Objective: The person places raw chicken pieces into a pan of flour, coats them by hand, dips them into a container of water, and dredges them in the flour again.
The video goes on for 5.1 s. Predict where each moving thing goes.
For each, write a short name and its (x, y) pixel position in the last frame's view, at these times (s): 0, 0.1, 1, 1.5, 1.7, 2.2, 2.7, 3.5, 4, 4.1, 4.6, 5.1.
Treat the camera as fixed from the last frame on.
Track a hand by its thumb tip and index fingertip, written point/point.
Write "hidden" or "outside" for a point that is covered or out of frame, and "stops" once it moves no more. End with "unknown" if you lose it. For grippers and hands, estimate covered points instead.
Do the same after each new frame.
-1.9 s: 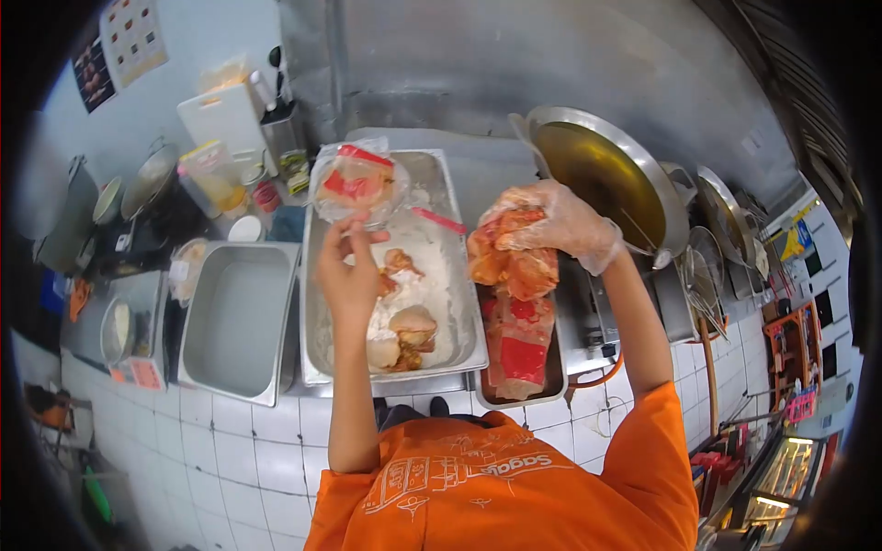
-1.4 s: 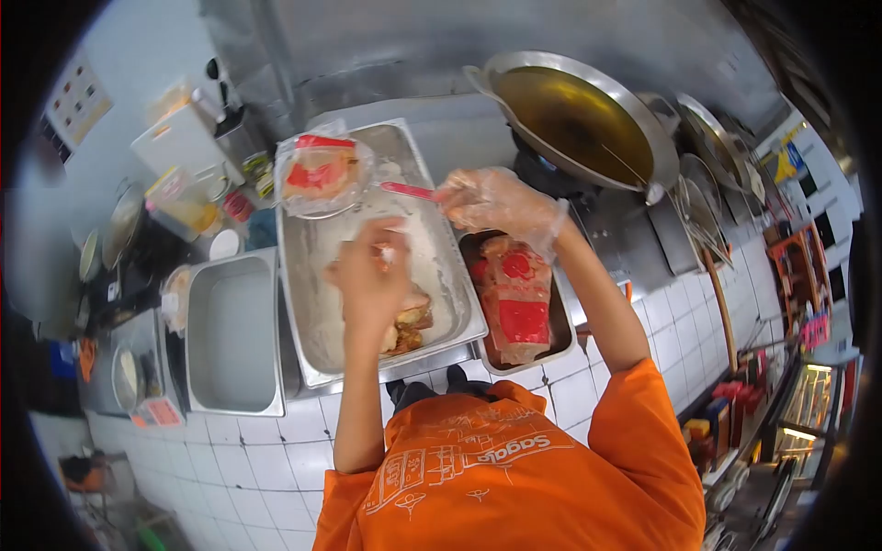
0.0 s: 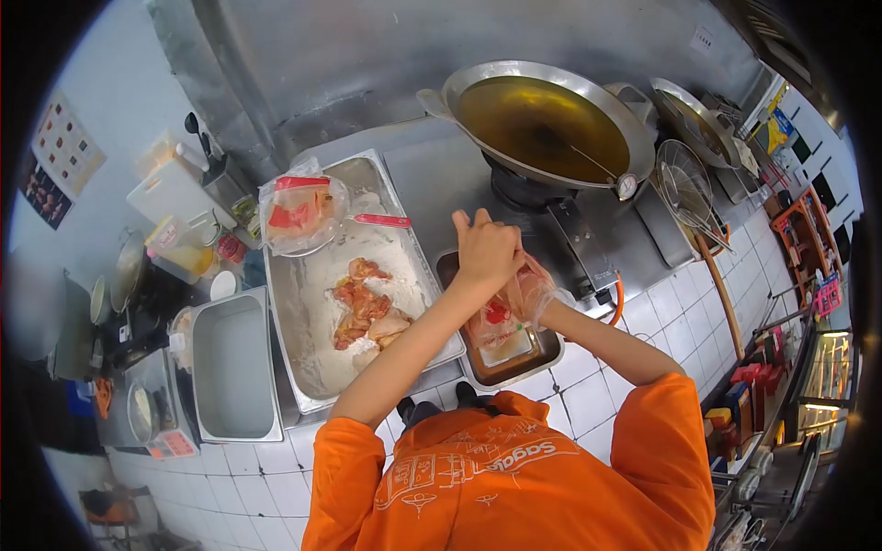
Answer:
clear plastic bag with red print: (521, 287) (522, 283) (496, 332) (524, 251) (512, 252) (490, 257) (480, 253) (480, 289) (478, 276) stops
left hand: (514, 251)/(510, 251) (517, 247)/(514, 246) (477, 305)/(468, 301) (510, 210)/(507, 210) (510, 220)/(506, 218) (480, 307)/(479, 305) (463, 287)/(457, 287) (477, 373)/(482, 377) (478, 375)/(481, 373) (475, 380)/(475, 376) (269, 376)/(279, 364) (276, 370)/(280, 355)
right hand: (494, 285)/(483, 265) (503, 285)/(490, 261) (363, 289)/(347, 282) (548, 296)/(551, 249) (506, 267)/(510, 241) (501, 230)/(496, 221) (497, 257)/(492, 222) (500, 297)/(485, 282) (503, 294)/(482, 280) (521, 300)/(502, 283) (320, 333)/(323, 322) (336, 358)/(329, 341)

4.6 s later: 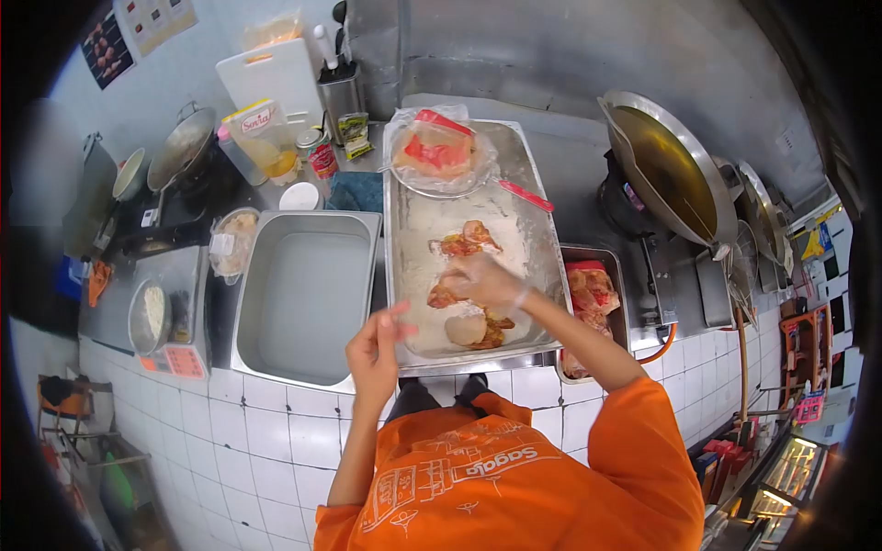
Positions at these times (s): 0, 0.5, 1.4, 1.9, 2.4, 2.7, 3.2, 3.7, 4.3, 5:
rounded raw chicken piece: (464, 328) (464, 328) (468, 263) (459, 280) (448, 267) (431, 272) (423, 262) (420, 252) (443, 281) (439, 259)
left hand: (393, 319)/(404, 307) (401, 314)/(409, 297) (400, 309)/(403, 294) (396, 308)/(401, 294) (393, 310)/(399, 294) (390, 308)/(397, 293) (391, 301)/(395, 285) (407, 307)/(408, 291) (400, 304)/(405, 290) (401, 303)/(408, 291)
right hand: (447, 285)/(448, 274) (416, 313)/(412, 294) (467, 279)/(455, 260) (441, 302)/(445, 258) (428, 270)/(448, 258) (420, 297)/(414, 259) (411, 266)/(416, 256) (405, 251)/(409, 245) (449, 304)/(441, 280) (441, 283)/(427, 252)

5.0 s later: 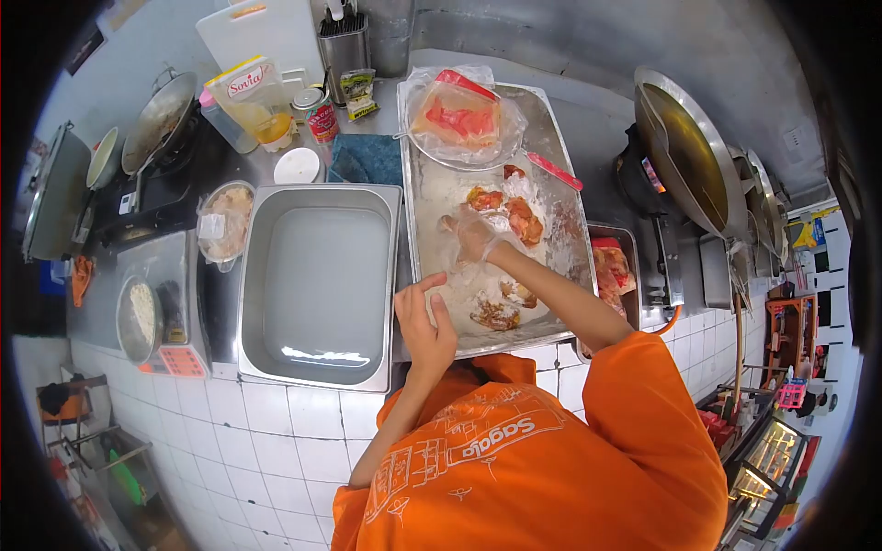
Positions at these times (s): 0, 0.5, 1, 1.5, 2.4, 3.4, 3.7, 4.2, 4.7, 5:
rounded raw chicken piece: (459, 234) (454, 228) (452, 228) (450, 217) stops
brownish raw chicken piece: (493, 315) (493, 315) (493, 315) (490, 307) (458, 265) (458, 265) (453, 268) (447, 260) (442, 251) (465, 275)
right hand: (458, 258)/(444, 224) (454, 252)/(441, 219) (471, 236)/(467, 217) (499, 321)/(472, 294) (495, 287)/(484, 270) (472, 258)/(474, 232) (450, 284)/(434, 258) (430, 265)/(431, 244) (430, 269)/(427, 234) (466, 281)/(450, 236)

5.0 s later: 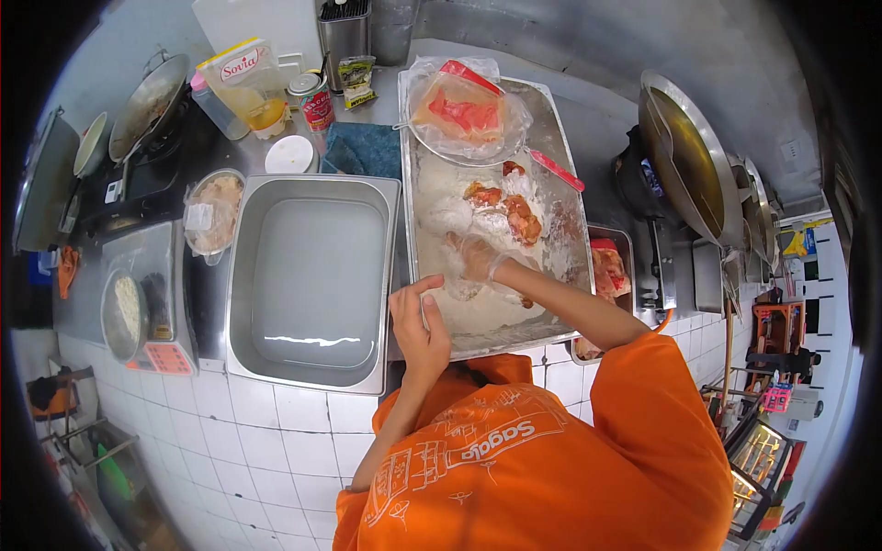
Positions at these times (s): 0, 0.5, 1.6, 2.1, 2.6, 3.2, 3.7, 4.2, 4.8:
brownish raw chicken piece: (462, 273) (462, 281) (460, 266) (438, 238) (454, 239) (439, 216) (438, 198) (450, 231) (450, 231)
right hand: (461, 279)/(446, 232) (456, 278)/(444, 255) (448, 270)/(446, 247) (429, 254)/(420, 231) (430, 249)/(433, 217) (429, 232)/(424, 217) (430, 225)/(427, 211) (453, 233)/(453, 201) (521, 253)/(524, 227)

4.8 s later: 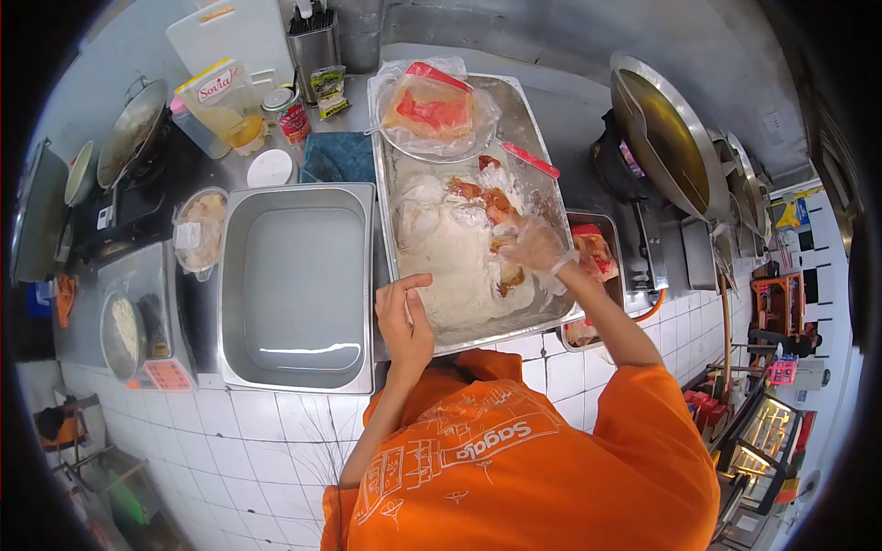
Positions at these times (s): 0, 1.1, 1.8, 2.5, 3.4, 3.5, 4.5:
pale skin-on chicken piece: (509, 267) (477, 178) (475, 247) (466, 236) (475, 259) (477, 256) (478, 247)
right hand: (501, 245)/(502, 218) (482, 170)/(490, 164) (476, 267)/(483, 228) (477, 255)/(481, 225) (482, 244)/(483, 234) (481, 240)/(480, 235) (484, 238)/(487, 202)

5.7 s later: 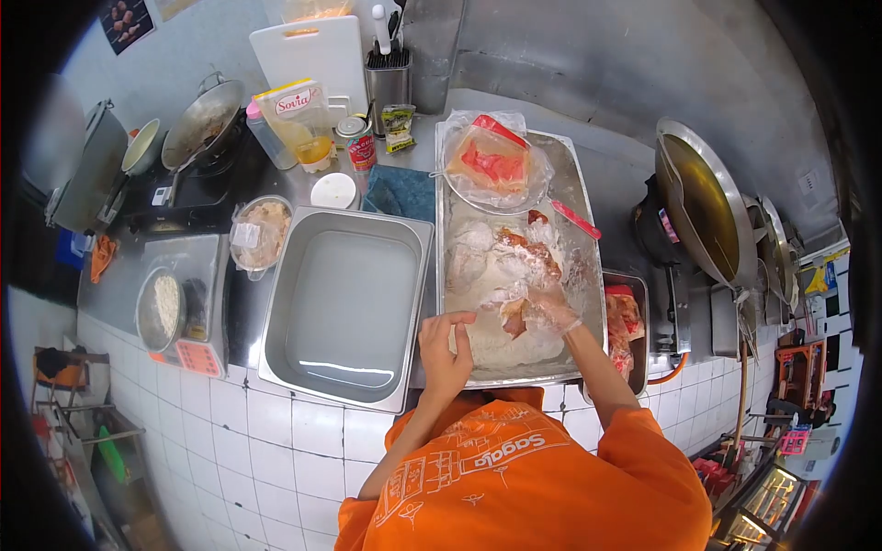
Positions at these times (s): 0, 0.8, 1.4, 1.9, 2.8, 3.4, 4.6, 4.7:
pale skin-on chicken piece: (511, 307) (515, 286) (503, 302) (521, 310) (538, 304) (547, 304) (502, 325) (502, 325)
left hand: (462, 325)/(470, 319) (462, 325)/(470, 319) (460, 327)/(468, 321) (473, 325)/(479, 316) (530, 316)/(530, 314) (541, 313)/(541, 312) (478, 284)/(475, 276) (477, 295)/(475, 291)
right hand: (522, 284)/(523, 267) (521, 301)/(520, 266) (511, 309)/(502, 283) (530, 324)/(538, 290) (539, 326)/(555, 288) (546, 332)/(551, 312) (542, 312)/(533, 282) (522, 322)/(512, 291)

